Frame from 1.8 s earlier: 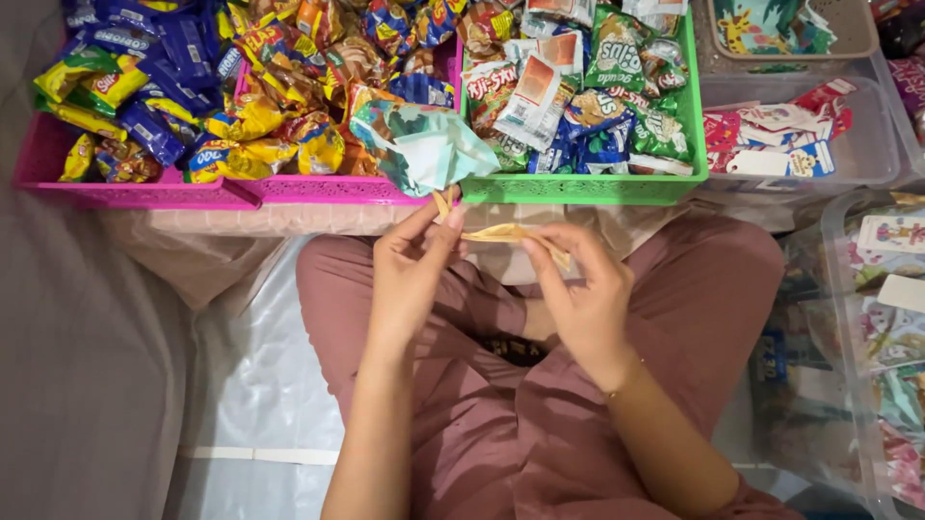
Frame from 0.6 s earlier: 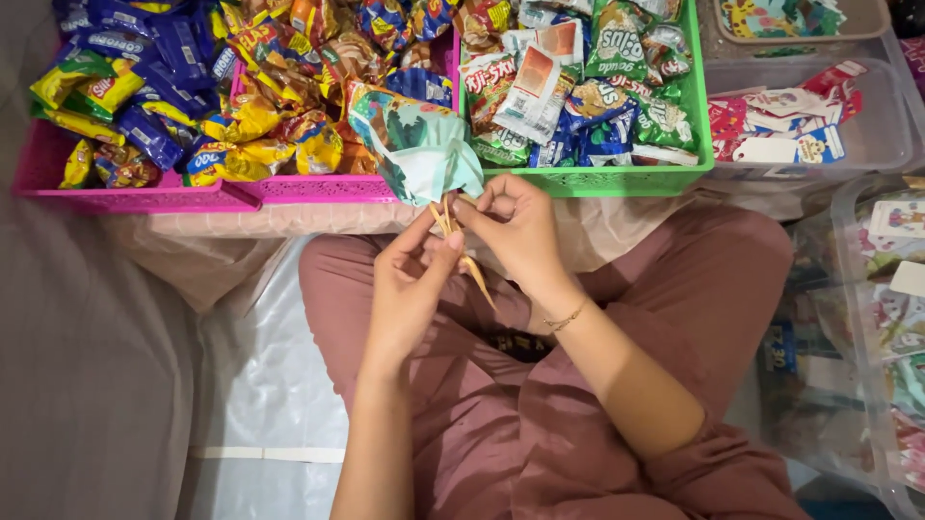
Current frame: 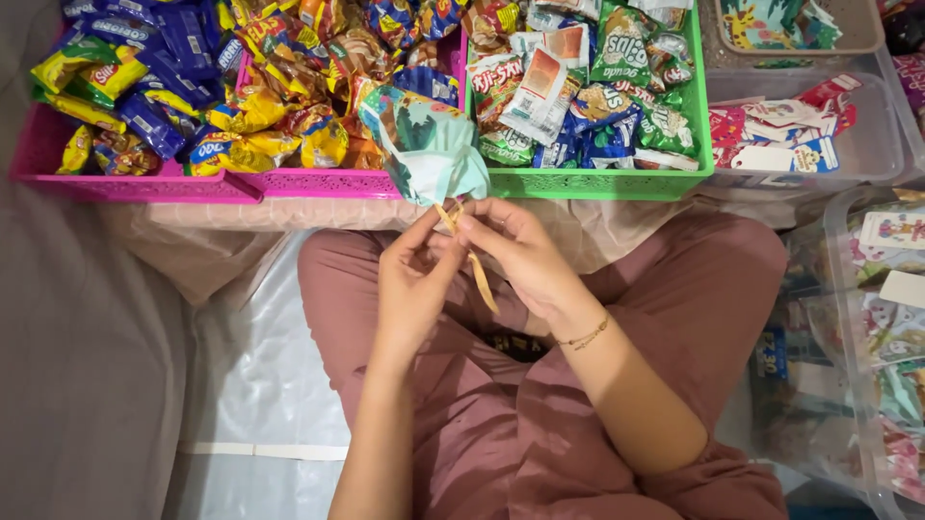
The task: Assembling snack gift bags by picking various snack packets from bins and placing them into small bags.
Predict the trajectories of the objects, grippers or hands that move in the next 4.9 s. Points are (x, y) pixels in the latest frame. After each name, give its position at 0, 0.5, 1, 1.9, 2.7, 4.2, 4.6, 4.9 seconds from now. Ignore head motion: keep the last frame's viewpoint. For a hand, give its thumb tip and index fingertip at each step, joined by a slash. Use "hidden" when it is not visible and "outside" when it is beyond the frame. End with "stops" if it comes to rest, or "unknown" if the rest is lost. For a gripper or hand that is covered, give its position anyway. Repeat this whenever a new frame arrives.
teal patterned gift bag: (422, 142) (425, 138) (425, 139) (419, 140) (431, 131) stops
gold ribbon: (465, 246) (452, 214) (442, 213) (472, 195) (454, 234) (466, 214) stops
small red and white gift tag: hidden hidden hidden hidden hidden (702, 133) (518, 175) (494, 202)
left hand: (469, 241)/(449, 204) (465, 225)/(450, 200) (453, 224)/(449, 210) (422, 215)/(420, 209) (451, 213)/(423, 223) (476, 219)/(471, 213) (482, 222)/(471, 205) (485, 226)/(471, 204)
right hand: (459, 220)/(451, 212) (467, 210)/(488, 189) (458, 216)/(452, 198) (533, 177)/(524, 171) (485, 269)/(480, 240) (711, 133)/(731, 128) (514, 193)/(517, 181) (503, 203)/(501, 180)

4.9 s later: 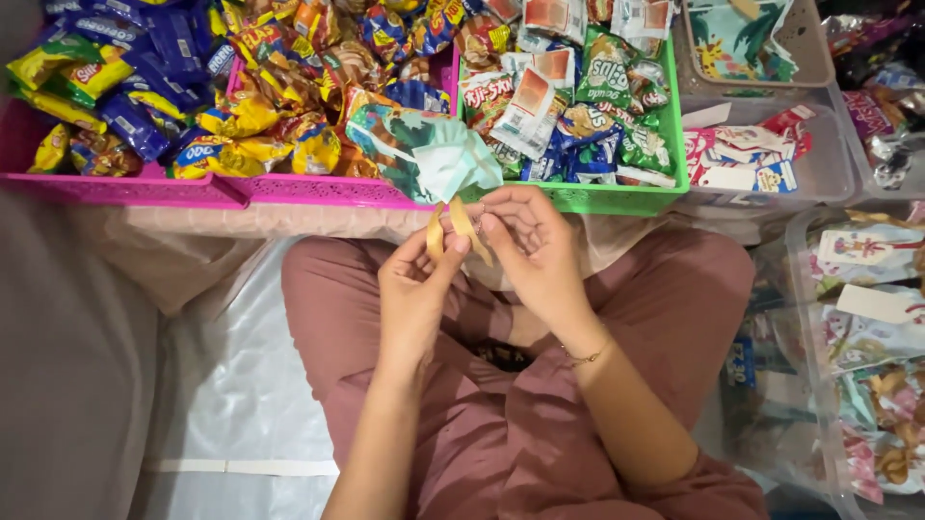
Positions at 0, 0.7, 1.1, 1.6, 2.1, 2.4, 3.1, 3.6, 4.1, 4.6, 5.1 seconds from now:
teal patterned gift bag: (423, 149) (422, 153) (425, 153) (422, 152) (419, 154) (417, 156) (415, 161) (411, 159) (418, 164) (408, 159) (396, 150)
gold ribbon: (452, 227) (447, 232) (445, 240) (443, 243) (437, 239) (436, 230) (426, 235) (437, 242) (441, 235) (445, 196) (408, 191)
small red and white gift tag: (478, 220) hidden hidden hidden hidden hidden (454, 234) (442, 230) (443, 253) (426, 224) (417, 219)
left hand: (469, 242)/(456, 221) (464, 250)/(457, 234) (465, 247)/(454, 227) (462, 253)/(457, 232) (454, 245)/(452, 237) (452, 236)/(452, 232) (440, 244)/(440, 247) (412, 239)/(420, 242) (411, 236)/(417, 253) (400, 218)/(411, 237) (400, 204)/(410, 194)
right hand: (487, 221)/(485, 199) (469, 238)/(480, 203) (468, 237)/(476, 219) (467, 237)/(480, 218) (464, 241)/(479, 221) (460, 242)/(479, 217) (470, 229)/(484, 221) (467, 246)/(468, 212) (484, 239)/(472, 239) (462, 201)/(456, 197) (416, 188)/(403, 172)

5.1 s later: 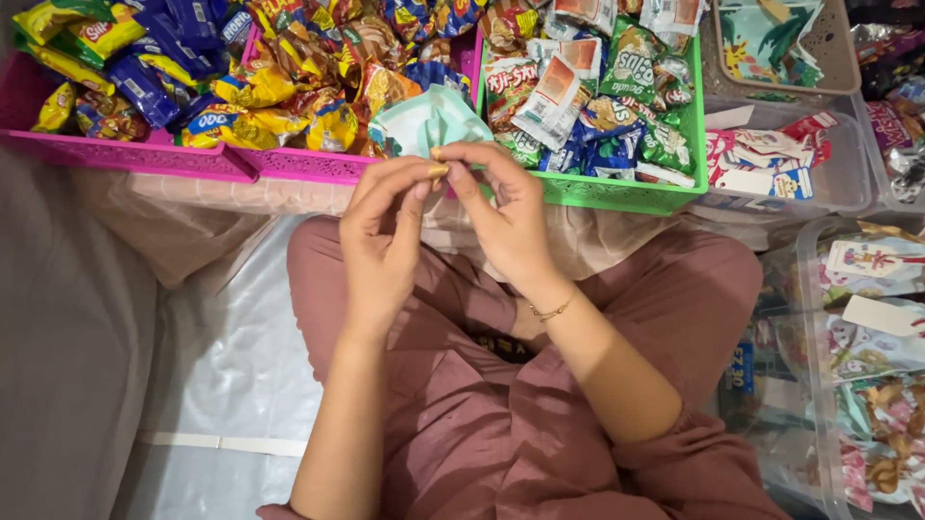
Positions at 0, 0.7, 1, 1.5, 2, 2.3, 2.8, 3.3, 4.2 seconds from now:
gold ribbon: (438, 169) (418, 187) (423, 188) (428, 196) (432, 192) (432, 187) (431, 187) (439, 200) (442, 176)
left hand: (430, 182)/(441, 172) (432, 189)/(405, 154) (420, 187)/(415, 175) (425, 199)/(424, 199) (432, 191)/(424, 194) (423, 181)/(409, 189) (403, 178)/(391, 183) (421, 182)/(404, 189) (394, 175)/(382, 186)
right hand: (446, 167)/(434, 150) (445, 182)/(423, 157) (448, 190)/(433, 175) (443, 181)/(436, 181) (438, 203)/(438, 183) (426, 187)/(437, 180) (431, 177)/(433, 174) (429, 195)/(442, 186) (472, 182)/(474, 180)

